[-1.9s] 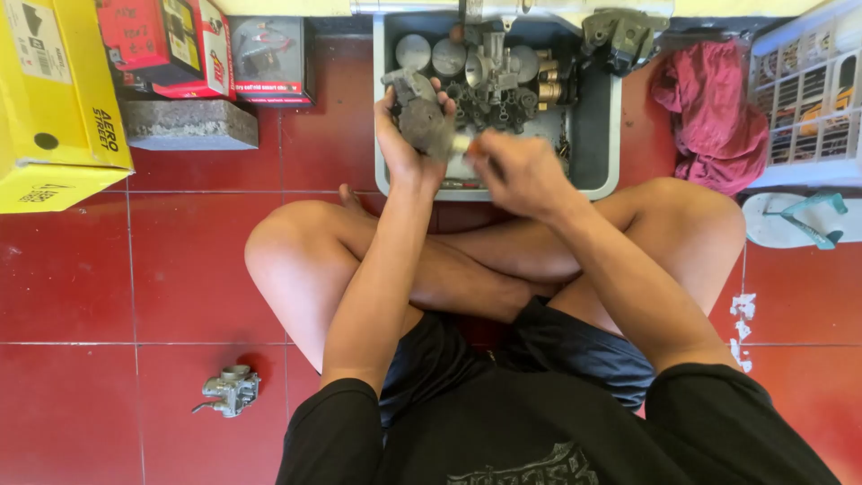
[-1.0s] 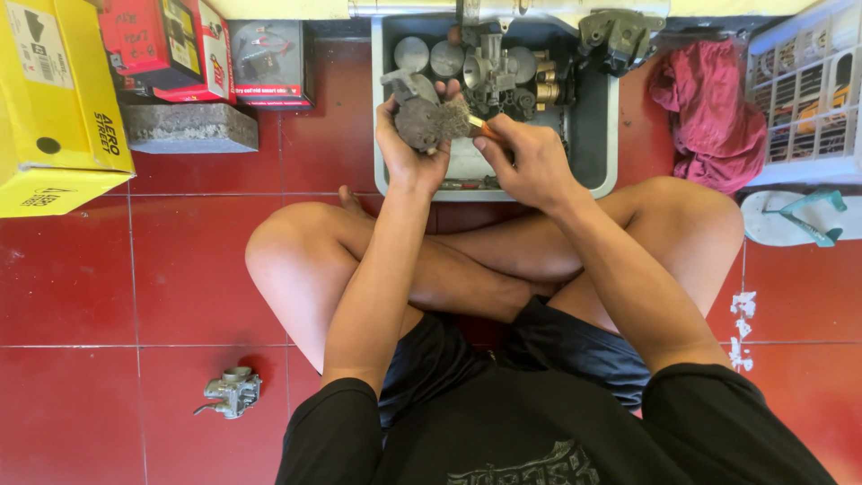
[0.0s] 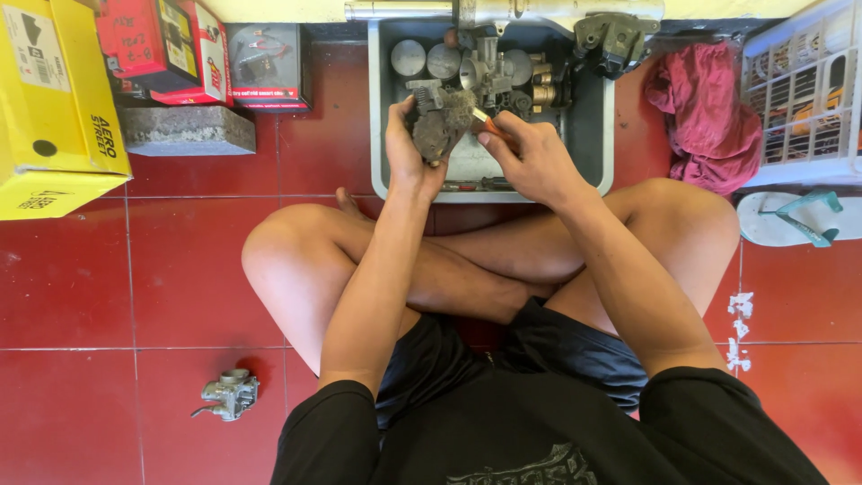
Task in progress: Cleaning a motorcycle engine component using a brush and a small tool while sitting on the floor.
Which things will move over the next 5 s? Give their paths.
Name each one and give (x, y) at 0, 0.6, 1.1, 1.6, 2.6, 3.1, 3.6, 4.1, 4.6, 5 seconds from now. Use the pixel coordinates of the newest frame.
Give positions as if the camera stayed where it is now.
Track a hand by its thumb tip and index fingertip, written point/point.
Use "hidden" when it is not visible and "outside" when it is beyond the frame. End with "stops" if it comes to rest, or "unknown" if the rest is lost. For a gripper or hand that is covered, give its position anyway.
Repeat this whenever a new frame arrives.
grey metal engine part: (432, 124) (471, 134) (422, 123) (450, 121) (457, 122) (475, 134) stops
orange-handled paintbrush: (490, 125) (532, 93) (537, 118) (502, 151) (502, 151) (502, 151) (502, 151) (502, 151) hidden hidden
small thin metal tool: hidden hidden hidden hidden (522, 91) (509, 111) stops
left hand: (407, 101)/(428, 93) (461, 110)/(483, 122) (382, 89)/(416, 86) (437, 112)/(445, 99) (433, 90)/(459, 81) (496, 137)/(487, 108) (492, 137)/(486, 112) stops
right hand: (487, 140)/(501, 144) (534, 109)/(531, 82) (550, 129)/(551, 121) (543, 138)/(545, 139) (534, 101)/(524, 85) (519, 118)/(520, 108) (514, 119)/(515, 108) (515, 113)/(522, 118) (519, 101)/(526, 130) (521, 113)/(524, 111)

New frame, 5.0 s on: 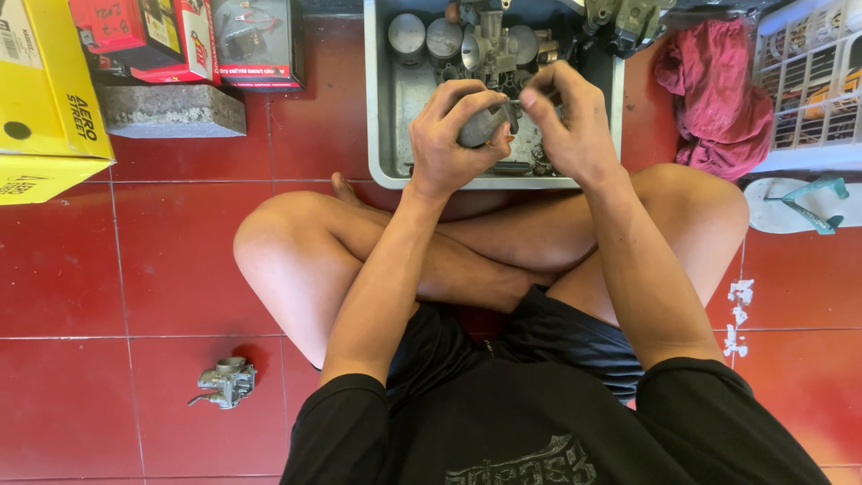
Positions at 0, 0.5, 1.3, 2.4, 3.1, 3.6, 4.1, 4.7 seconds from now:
right hand: (530, 98)/(532, 96) (526, 87)/(534, 113) (521, 97)/(528, 102) (522, 115)/(522, 101) (523, 112)/(525, 100) stops

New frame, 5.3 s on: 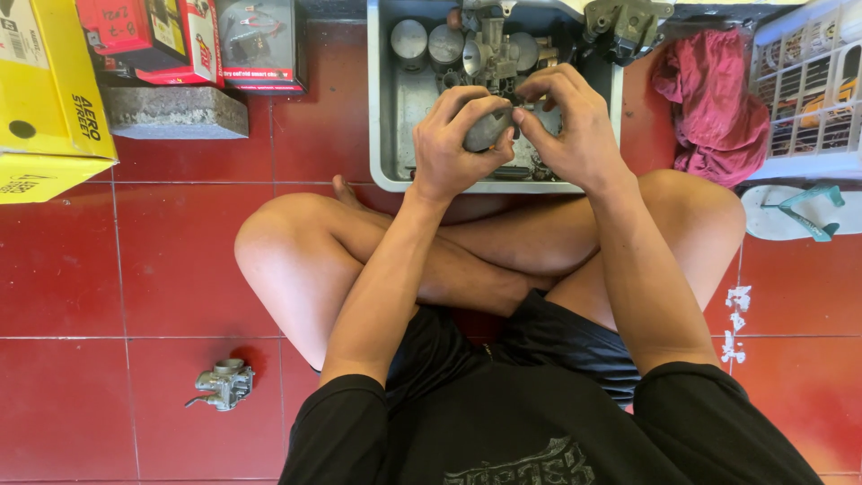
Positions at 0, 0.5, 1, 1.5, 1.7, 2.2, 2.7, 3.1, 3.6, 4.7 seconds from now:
right hand: (519, 116)/(522, 93) (528, 122)/(525, 105) (525, 106)/(531, 101) (529, 117)/(532, 111) (531, 121)/(532, 95) (540, 102)/(543, 108) (531, 117)/(536, 105) (527, 100)/(543, 125) (528, 101)/(538, 127) (531, 119)/(532, 108)

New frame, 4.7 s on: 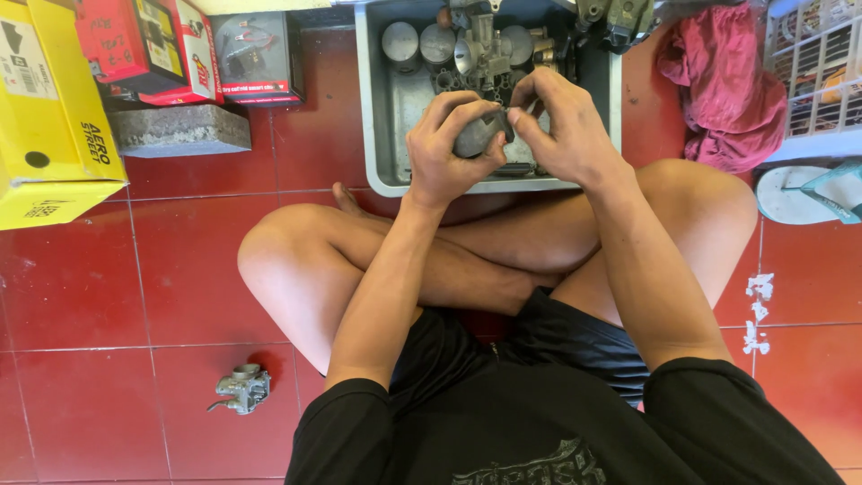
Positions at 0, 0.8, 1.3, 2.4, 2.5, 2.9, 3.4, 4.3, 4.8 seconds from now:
grey metal engine part: (481, 135) (482, 134) (461, 117) (410, 95) (412, 92) (442, 111) (439, 108) (433, 98) (436, 100)
orange-handled paintbrush: (502, 139) (502, 139) (502, 139) (484, 87) (496, 69) (537, 67) (496, 93) (477, 99) (463, 108)
left hand: (499, 135)/(491, 107) (500, 136)/(492, 108) (477, 115)/(472, 90) (366, 79)/(422, 69) (371, 76)/(417, 62) (419, 87)/(440, 65) (413, 84)/(431, 66) (406, 89)/(413, 64) (412, 89)/(415, 64)
right hand: (517, 115)/(518, 104) (517, 102)/(530, 117) (515, 96)/(515, 94) (501, 104)/(500, 82) (517, 91)/(519, 65) (568, 76)/(573, 59) (507, 126)/(512, 102) (486, 128)/(486, 119) (478, 141)/(472, 128)

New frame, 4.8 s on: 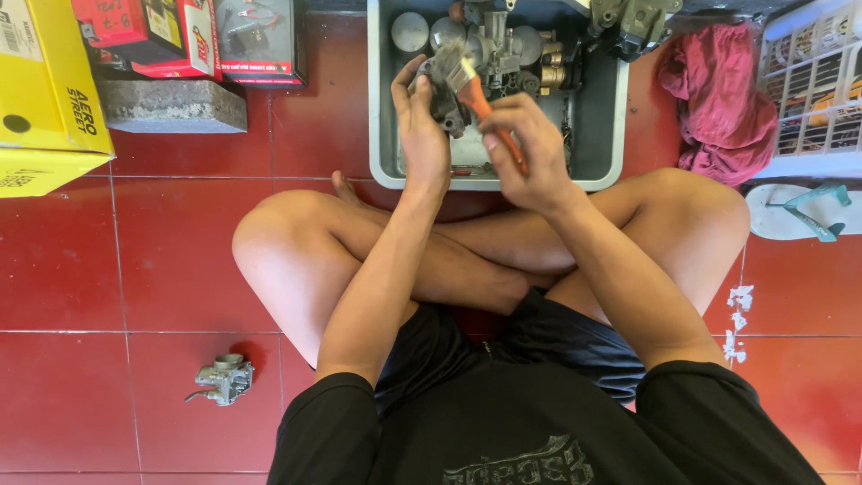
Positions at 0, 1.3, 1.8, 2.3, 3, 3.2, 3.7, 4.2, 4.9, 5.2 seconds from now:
grey metal engine part: (444, 97) (440, 108) (445, 112) (445, 112) (424, 102) (441, 107) (455, 113) (447, 104) (429, 100) (420, 103)
orange-handled paintbrush: (480, 104) (489, 128) (497, 118) (489, 119) (507, 130) (525, 91) (519, 87) (532, 88) (494, 121) (496, 136)
left hand: (421, 84)/(425, 59) (409, 80)/(447, 74) (415, 83)/(451, 74) (417, 81)/(444, 76) (389, 76)/(429, 62) (401, 70)/(454, 68) (421, 69)/(472, 79) (405, 69)/(458, 74) (386, 87)/(426, 73) (380, 90)/(428, 73)
right hand: (487, 140)/(483, 125) (486, 145)/(485, 119) (494, 137)/(495, 115) (487, 140)/(484, 122) (508, 131)/(506, 124) (523, 106)/(535, 81) (514, 103)/(522, 79) (532, 98)/(539, 82) (489, 134)/(492, 116) (495, 145)/(489, 135)

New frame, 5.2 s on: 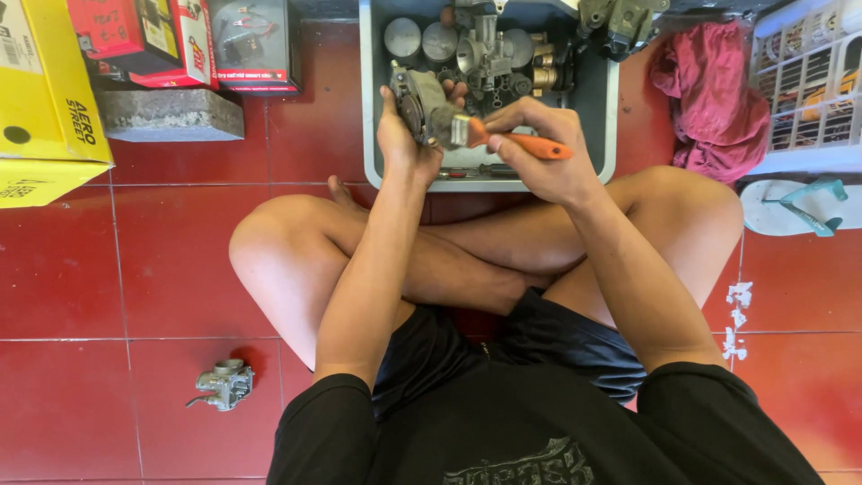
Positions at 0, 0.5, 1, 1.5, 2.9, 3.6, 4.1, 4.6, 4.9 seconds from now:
grey metal engine part: (420, 104) (450, 109) (458, 115) (463, 117) (463, 117) (453, 112) (444, 108) (433, 109) (438, 114)
orange-handled paintbrush: (496, 136) (506, 125) (528, 95) (527, 112) (517, 107) (529, 84) (517, 114) (508, 104) (519, 102)
left hand: (381, 91)/(429, 74) (416, 73)/(464, 74) (421, 74)/(466, 85) (438, 80)/(453, 108) (434, 80)/(458, 90) (412, 73)/(459, 81) (414, 78)/(450, 77) (405, 82)/(451, 66) (408, 85)/(459, 72)
right hand: (494, 145)/(489, 135) (493, 136)/(494, 123) (516, 106)/(521, 92) (513, 122)/(516, 106) (511, 122)/(508, 111) (520, 100)/(521, 89) (503, 128)/(499, 116) (508, 117)/(507, 108) (512, 108)/(516, 101)

